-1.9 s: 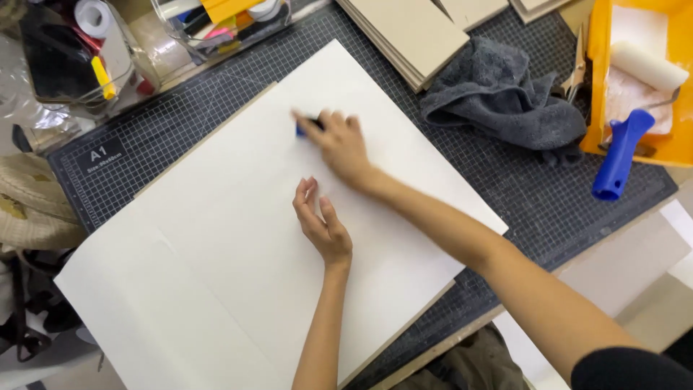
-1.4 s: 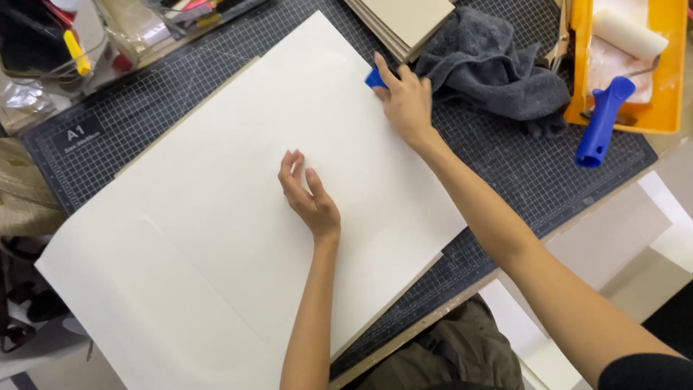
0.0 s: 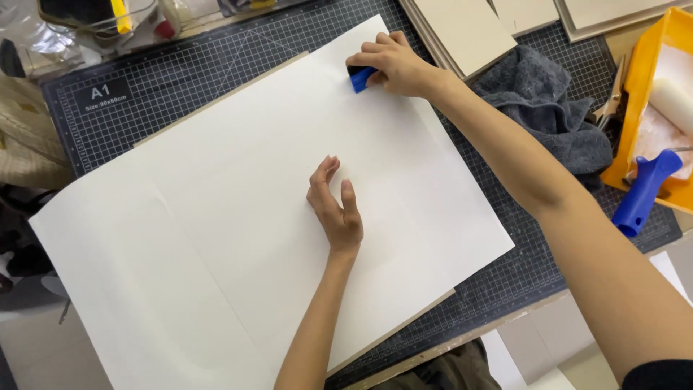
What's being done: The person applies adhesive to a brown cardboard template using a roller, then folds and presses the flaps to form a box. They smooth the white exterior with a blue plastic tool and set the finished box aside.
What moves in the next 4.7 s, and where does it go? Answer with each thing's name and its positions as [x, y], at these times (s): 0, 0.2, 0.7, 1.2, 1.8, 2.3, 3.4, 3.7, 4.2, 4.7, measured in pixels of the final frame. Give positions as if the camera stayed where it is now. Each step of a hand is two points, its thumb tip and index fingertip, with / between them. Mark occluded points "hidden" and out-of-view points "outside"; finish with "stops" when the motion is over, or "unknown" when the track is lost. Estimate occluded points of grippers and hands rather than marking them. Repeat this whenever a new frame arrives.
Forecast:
blue plastic squeegee: [363, 77] [349, 82] [434, 168] [481, 213] [455, 231] [364, 128] [407, 214] [371, 81] [383, 80] [240, 179]
left hand: [343, 182]/[332, 160] [345, 182]/[333, 160] [338, 180]/[324, 160] [339, 182]/[325, 161] [338, 185]/[326, 162] [337, 186]/[324, 164] [337, 181]/[325, 159] [334, 182]/[322, 159] [333, 183]/[332, 168] [383, 333]/[347, 282]
right hand: [370, 77]/[349, 67] [358, 85]/[336, 75] [436, 175]/[419, 170] [480, 225]/[464, 221] [461, 236]/[434, 236] [369, 128]/[364, 120] [413, 199]/[396, 193] [376, 93]/[365, 73] [385, 85]/[378, 63] [242, 183]/[215, 163]

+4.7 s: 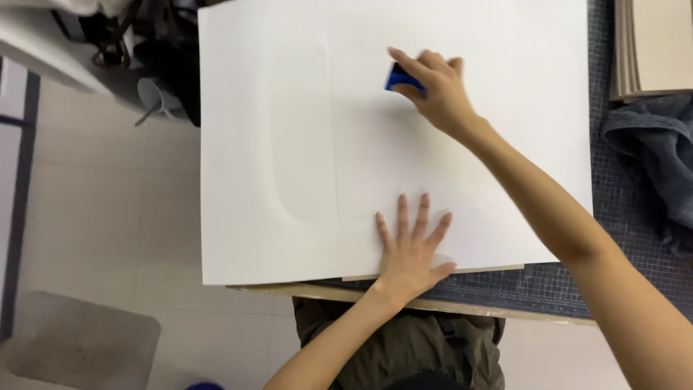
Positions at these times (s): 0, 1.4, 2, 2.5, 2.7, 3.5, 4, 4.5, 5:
blue plastic squeegee: [404, 78] [315, 214] [275, 160] [253, 209] [250, 48] [579, 163] [587, 168] [462, 161] [337, 141]
large white paper-covered box sheet: [395, 135] [395, 135] [395, 135] [395, 135] [395, 135] [376, 146] [381, 141] [442, 141] [442, 141]
left hand: [456, 271]/[447, 213] [401, 282]/[409, 259] [411, 283]/[411, 262] [410, 278]/[409, 263] [404, 283]/[410, 259] [366, 176]/[333, 138] [367, 172]/[332, 135] [500, 219]/[456, 161] [341, 150]/[321, 126]
right hand: [400, 84]/[397, 51] [337, 192]/[303, 188] [290, 145]/[265, 133] [267, 193]/[239, 185] [256, 54]/[232, 32] [578, 144]/[585, 145] [590, 155]/[589, 153] [499, 126]/[496, 140] [391, 129]/[388, 115]

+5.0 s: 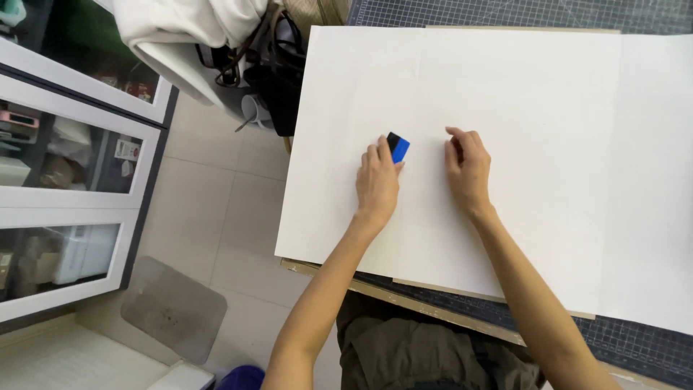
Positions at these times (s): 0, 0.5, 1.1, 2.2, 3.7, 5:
blue plastic squeegee: [395, 148] [356, 57] [334, 180] [368, 56] [451, 73] [332, 219]
left hand: [398, 157]/[382, 135] [357, 75]/[344, 49] [341, 193]/[323, 170] [360, 68]/[372, 37] [427, 88]/[438, 48] [341, 223]/[347, 215]

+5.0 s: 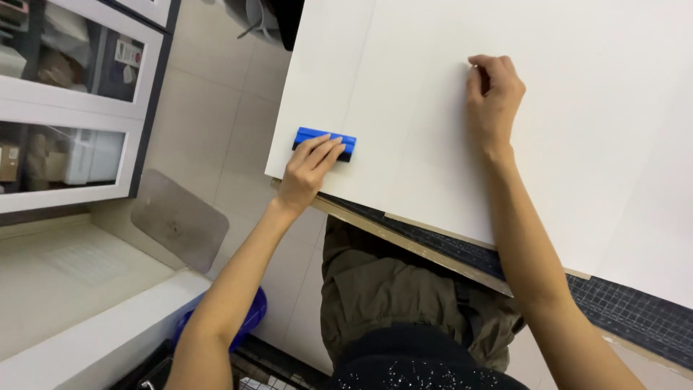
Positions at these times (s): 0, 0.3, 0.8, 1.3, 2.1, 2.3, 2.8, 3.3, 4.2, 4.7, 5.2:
blue plastic squeegee: [325, 144] [323, 151] [345, 155] [368, 160] [444, 155] [433, 158] [340, 136] [420, 97] outside outside outside
left hand: [334, 151]/[341, 142] [333, 155]/[342, 150] [356, 158]/[365, 153] [379, 164]/[390, 158] [392, 204]/[355, 163] [394, 207]/[341, 161] [397, 200]/[341, 164] [397, 203]/[339, 163] [399, 203]/[341, 161] stops
right hand: [477, 74]/[469, 64] [474, 74]/[467, 65] [471, 70]/[467, 65] [470, 71]/[464, 67] [437, 172]/[445, 133] [425, 163]/[416, 153] [350, 138]/[326, 123] [443, 106]/[424, 75] outside outside outside

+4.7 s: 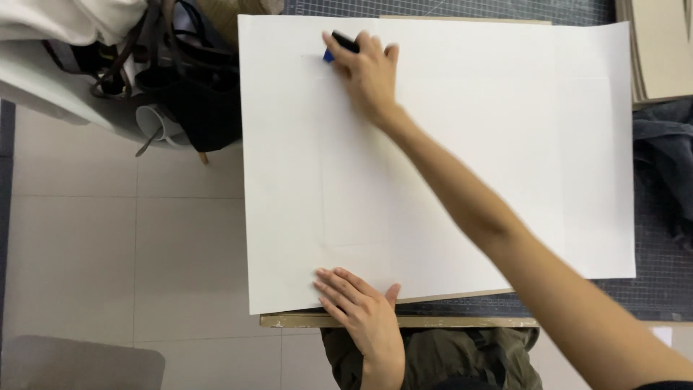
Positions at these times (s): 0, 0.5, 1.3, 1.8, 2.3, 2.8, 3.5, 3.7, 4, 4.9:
blue plastic squeegee: [340, 47] [385, 69] [513, 39] [411, 82] [366, 200] [384, 273] [525, 230] [564, 215] [589, 208] [640, 222]
left hand: [398, 286]/[333, 269] [400, 286]/[338, 271] [394, 288]/[328, 276] [394, 289]/[329, 275] [387, 289]/[333, 276] [375, 288]/[342, 269] [381, 283]/[321, 272] [382, 279]/[321, 273] [375, 270]/[305, 267] [572, 198]/[578, 167]
right hand: [334, 70]/[321, 48] [378, 75]/[376, 65] [496, 44]/[500, 25] [413, 89]/[411, 72] [375, 204]/[374, 185] [394, 274]/[386, 260] [509, 235]/[521, 221] [543, 223]/[548, 212] [579, 211]/[587, 196] [635, 206]/[652, 196]

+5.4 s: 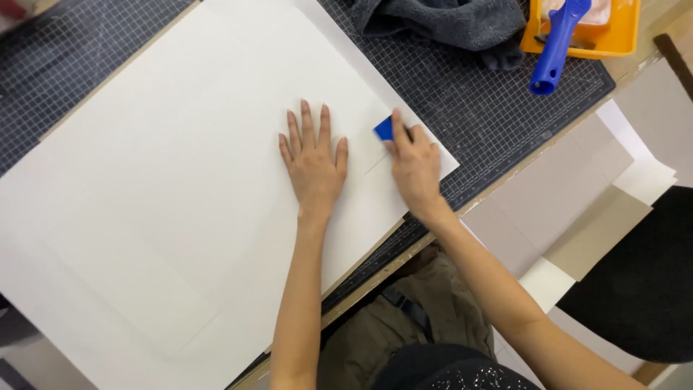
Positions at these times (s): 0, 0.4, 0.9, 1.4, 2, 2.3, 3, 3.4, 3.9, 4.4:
blue plastic squeegee: [390, 130] [399, 122] [377, 79] outside [370, 195] [361, 198] [343, 165] [270, 86] [309, 74] [272, 233]
large white paper-covered box sheet: [217, 190] [217, 190] [217, 190] [217, 190] [219, 188] [223, 193] [232, 196] [232, 179] [211, 193] [218, 196]
left hand: [347, 139]/[328, 107] [344, 140]/[325, 110] [343, 141]/[324, 111] [341, 142]/[321, 109] [399, 79]/[398, 76] [406, 99]/[390, 96] [397, 104]/[387, 95] [400, 98]/[389, 89] [121, 243]/[72, 245] [72, 379]/[78, 355]
right hand: [389, 140]/[395, 111] [398, 134]/[404, 104] [374, 88]/[378, 54] [296, 5]/outside [378, 207]/[363, 188] [371, 209]/[351, 193] [342, 173]/[322, 156] [280, 104]/[258, 72] [315, 59]/[308, 62] [267, 236]/[258, 203]

